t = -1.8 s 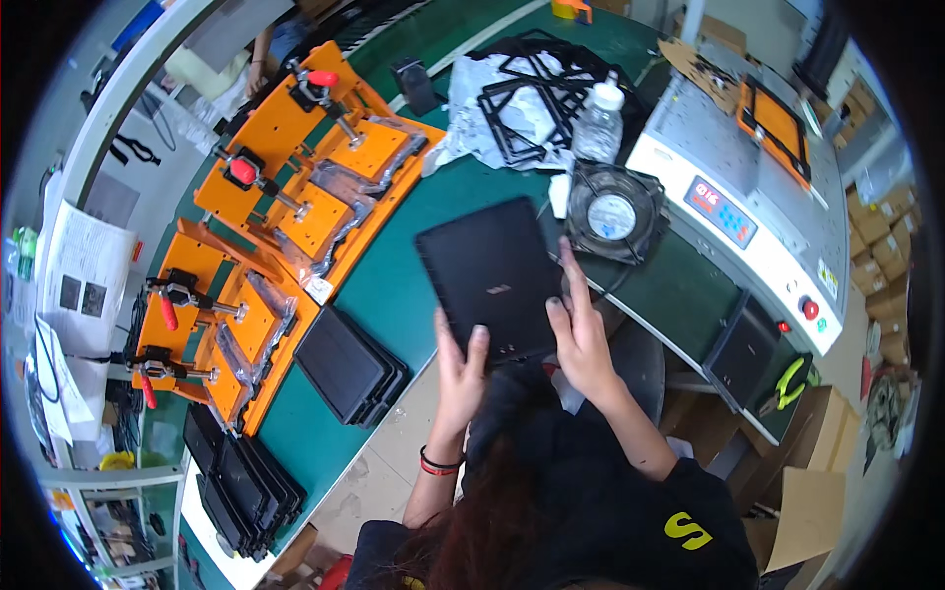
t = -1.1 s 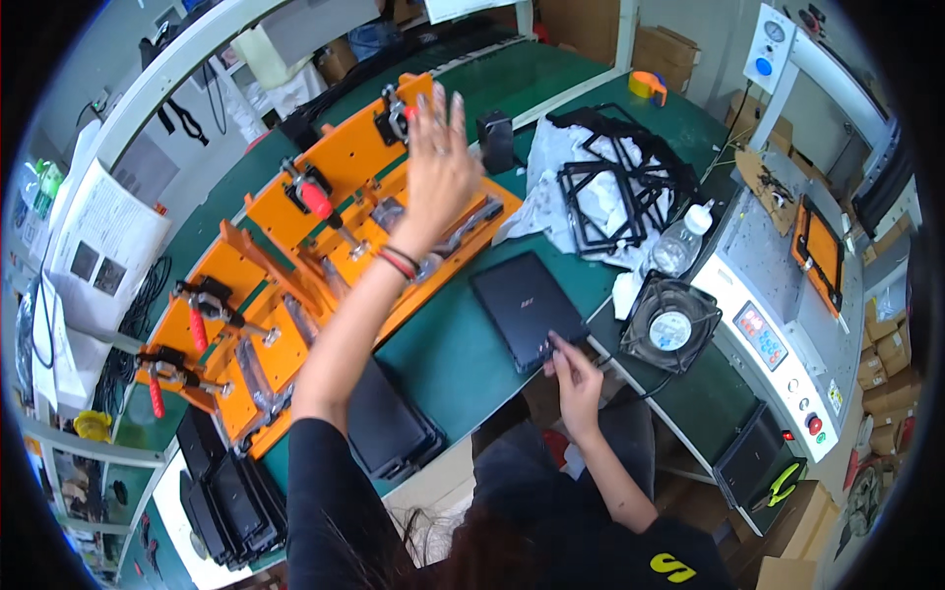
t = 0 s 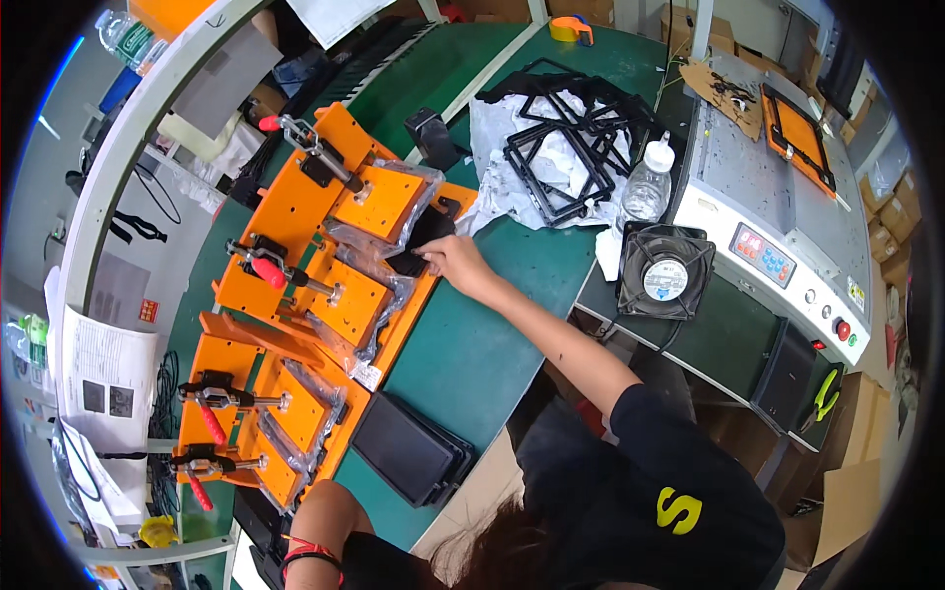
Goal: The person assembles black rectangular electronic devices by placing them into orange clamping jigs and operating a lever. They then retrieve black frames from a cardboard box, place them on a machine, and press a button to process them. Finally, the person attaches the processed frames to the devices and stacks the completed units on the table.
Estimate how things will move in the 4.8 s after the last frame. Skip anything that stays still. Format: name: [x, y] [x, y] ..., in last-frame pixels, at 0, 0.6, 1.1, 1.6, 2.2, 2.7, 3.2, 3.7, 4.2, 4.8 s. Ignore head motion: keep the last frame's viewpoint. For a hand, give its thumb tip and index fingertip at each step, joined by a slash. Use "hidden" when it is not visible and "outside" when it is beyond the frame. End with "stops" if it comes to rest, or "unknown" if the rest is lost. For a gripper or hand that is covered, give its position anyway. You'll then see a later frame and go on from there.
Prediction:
black rectangular tablet shell: hidden hidden hidden [411, 232] [410, 230] [431, 229] [490, 370] [471, 366] [451, 365] hidden
red-handled clamp lever: [270, 124] [270, 124] [270, 124] [270, 124] [270, 124] [270, 124] [282, 104] [343, 139] [340, 140] hidden
right hand: [427, 255]/[420, 251] [421, 254]/[414, 250] [424, 237]/[419, 233] [413, 212]/[411, 219] [413, 217]/[418, 226] [450, 233]/[448, 246] [534, 399]/[536, 404] [512, 405]/[514, 409] [490, 401]/[504, 415] [567, 414]/[580, 401]

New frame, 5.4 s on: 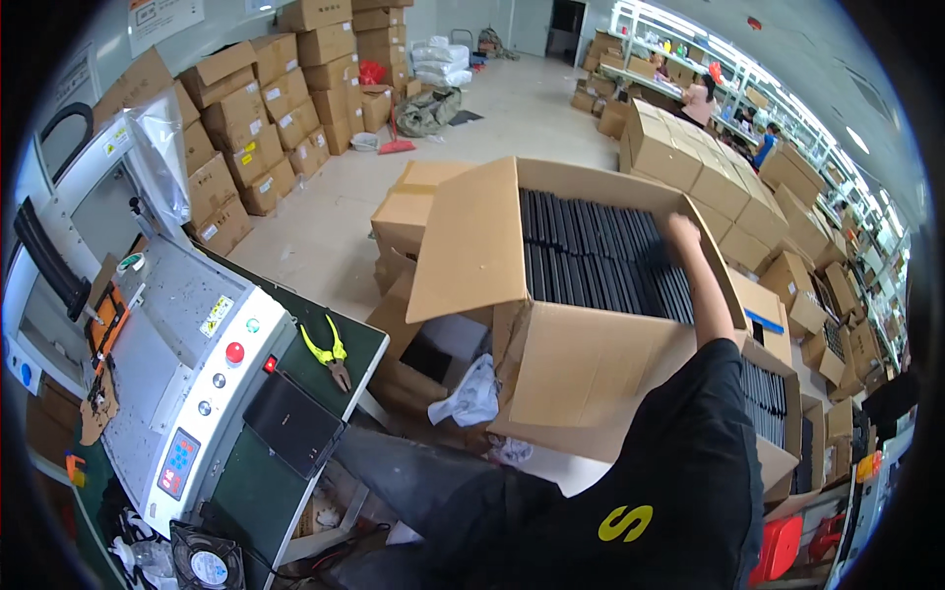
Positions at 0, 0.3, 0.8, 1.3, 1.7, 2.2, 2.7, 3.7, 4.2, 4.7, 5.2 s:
black plastic frame: hidden [664, 248] [590, 176] hidden hidden hidden hidden [311, 545] [304, 506] [322, 404] [326, 396]
left hand: [307, 514]/[306, 507] [306, 512]/[305, 506] [303, 516]/[302, 510] [303, 524]/[303, 516] [297, 513]/[297, 504] [292, 509]/[291, 501] [290, 522]/[286, 511] outside/[270, 575] [164, 506]/[202, 499] [122, 420]/[111, 419] [142, 430]/[122, 421]
right hand: [671, 226]/[672, 226] [660, 241]/[669, 243] [571, 197]/[562, 179] outside [356, 549]/[329, 536] [344, 586]/[323, 583] [333, 529]/[309, 485] [371, 496]/[336, 472] [382, 478]/[366, 476] [398, 394]/[387, 393] [401, 389]/[389, 389]

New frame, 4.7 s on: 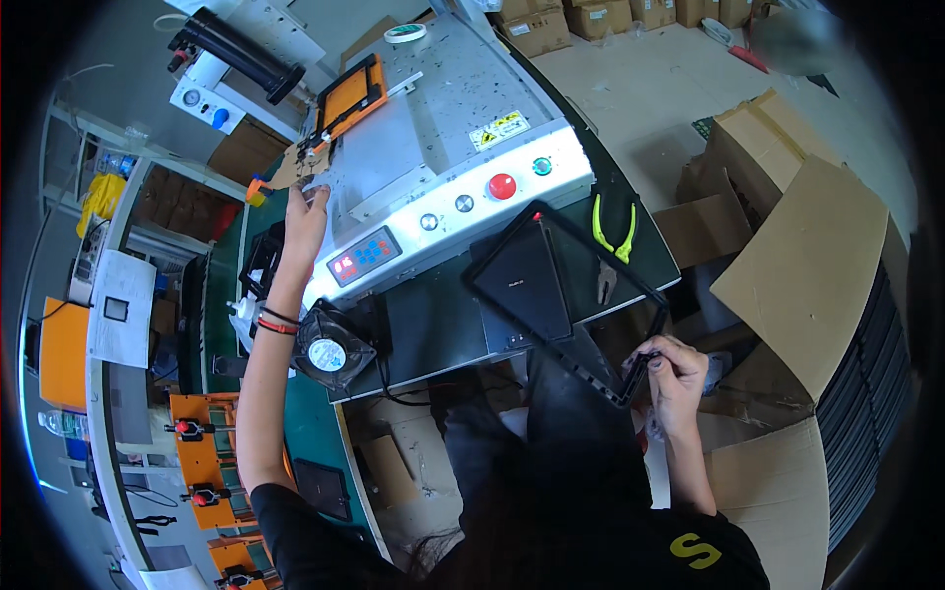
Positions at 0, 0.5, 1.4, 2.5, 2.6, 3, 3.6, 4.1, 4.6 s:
black plastic frame: [565, 302] [577, 292] [550, 333] [568, 330] [564, 329] [552, 344] [312, 160] [321, 166] [298, 170]
black plastic frame: [351, 97] [351, 97] [351, 97] [349, 115] [349, 116] [349, 114] [201, 502] [246, 485] [262, 456]
left hand: [323, 186]/[311, 178] [343, 203]/[325, 184] [321, 210]/[333, 200] [374, 101]/[292, 111] [375, 105]/[300, 103] [375, 96]/[295, 98] [251, 558]/[191, 517] [274, 521]/[239, 502] [286, 497]/[253, 470]
right hand: [644, 361]/[635, 345] [649, 352]/[639, 337] [634, 368]/[627, 354] [631, 359]/[623, 350] [630, 359]/[620, 351] [620, 367]/[612, 358] [352, 173]/[353, 159] [356, 174]/[366, 150] [549, 199]/[548, 156]

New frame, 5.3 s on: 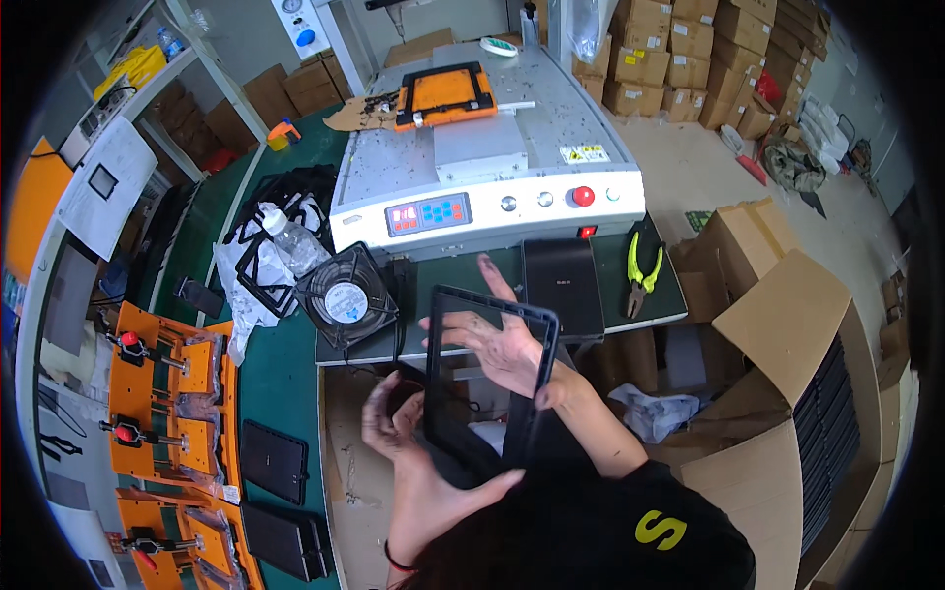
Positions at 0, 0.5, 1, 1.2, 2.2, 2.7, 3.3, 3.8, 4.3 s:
black plastic frame: [489, 386] [468, 453] [448, 460] [443, 452] [440, 398] [443, 400] [441, 398] [448, 405] [430, 400]
black back panel with logo: [561, 288] [561, 288] [570, 295] [582, 302] [441, 394] [447, 394] [443, 394] [448, 404] [430, 400]
left hand: [514, 480]/[375, 383] [395, 473]/[525, 445] [433, 448]/[514, 427] [434, 441]/[498, 406] [424, 431]/[486, 372] [426, 421]/[487, 370] [428, 412]/[491, 370] [427, 410]/[494, 377] [409, 428]/[398, 398]
right hand: [574, 406]/[481, 257] [530, 413]/[403, 375] [547, 361]/[562, 308] [567, 358]/[592, 302] [469, 473]/[471, 399] [469, 469]/[474, 399] [466, 471]/[467, 401] [486, 449]/[513, 346] [440, 365]/[431, 353]

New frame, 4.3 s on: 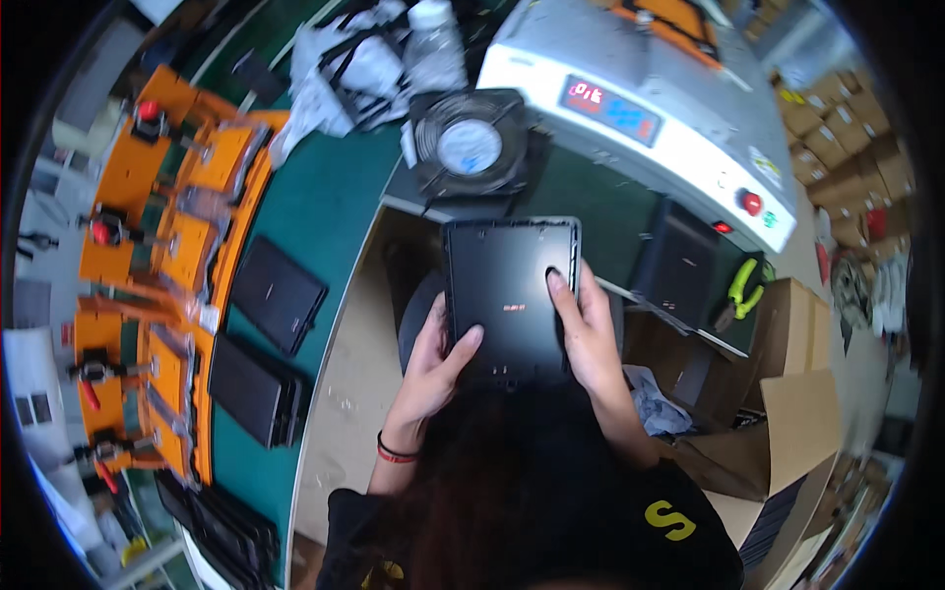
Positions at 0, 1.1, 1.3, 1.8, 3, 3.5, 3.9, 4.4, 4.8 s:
black plastic frame: [512, 304] [262, 271] [275, 263] [279, 269] [211, 248] hidden hidden hidden hidden
black back panel with logo: [512, 304] [227, 297] [241, 285] [245, 281] [191, 263] hidden hidden hidden hidden
black rectangular tablet shell: hidden hidden hidden hidden hidden [218, 249] [222, 247] [283, 247] [339, 213]
red-handled clamp lever: [100, 232] [82, 261] [86, 228] [73, 187] [70, 204] [70, 204] [70, 204] [76, 196] [104, 214]
left hand: [476, 326]/[471, 282] [122, 237]/[81, 239] [120, 198]/[102, 172] [85, 163]/[73, 151] [145, 291]/[152, 306] [168, 283]/[170, 275] [155, 290]/[159, 288] [58, 211]/[73, 221] [44, 185]/[63, 158]
right hand: [551, 275]/[540, 253] [310, 305]/[294, 289] [318, 293]/[305, 281] [323, 294]/[311, 293] [209, 262]/[216, 256] [214, 231]/[218, 243] [223, 227]/[231, 243] [338, 231]/[340, 244] [398, 221]/[393, 233]

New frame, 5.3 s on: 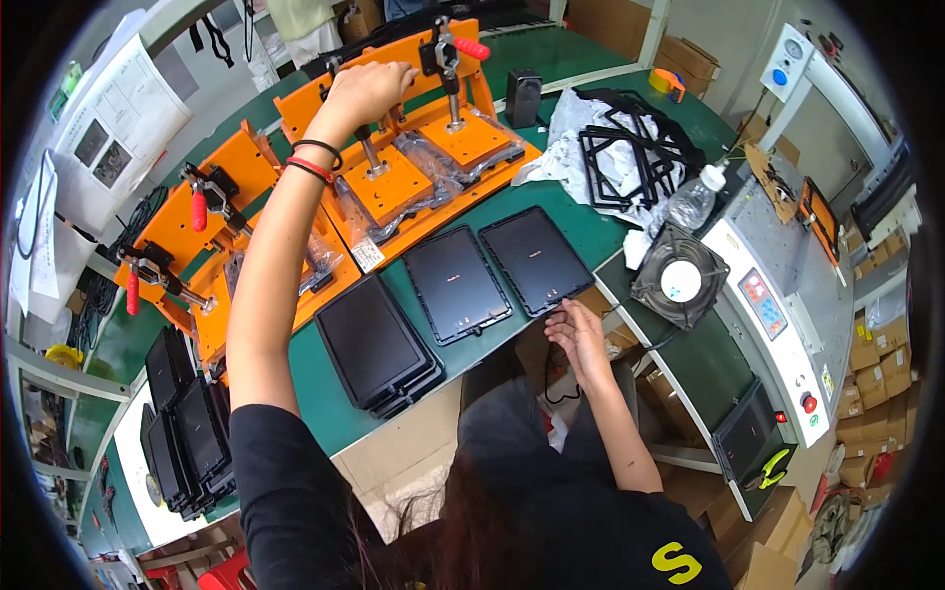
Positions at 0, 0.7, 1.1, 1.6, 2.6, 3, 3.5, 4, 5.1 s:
black rectangular tablet shell: [534, 260] [538, 258] [476, 263] [456, 277] [462, 289] [464, 289] hidden hidden hidden
black plastic frame: hidden hidden hidden hidden hidden hidden hidden outside [791, 527]
red-handled clamp lever: [375, 88] [356, 94] [356, 94] [356, 94] [356, 94] [356, 94] hidden hidden hidden
left hand: [411, 75]/[402, 78] [527, 189]/[506, 172] [401, 159]/[457, 176] [428, 206]/[436, 194] [410, 249]/[397, 262] [416, 265]/[395, 266] [618, 425]/[618, 420] [580, 384]/[580, 387] [686, 481]/[705, 460]
right hand: [570, 299]/[557, 311] [567, 300]/[568, 299] [513, 317]/[503, 286] [473, 332]/[465, 305] [504, 237]/[494, 230] [513, 235]/[506, 225] [766, 523]/[785, 506] unknown

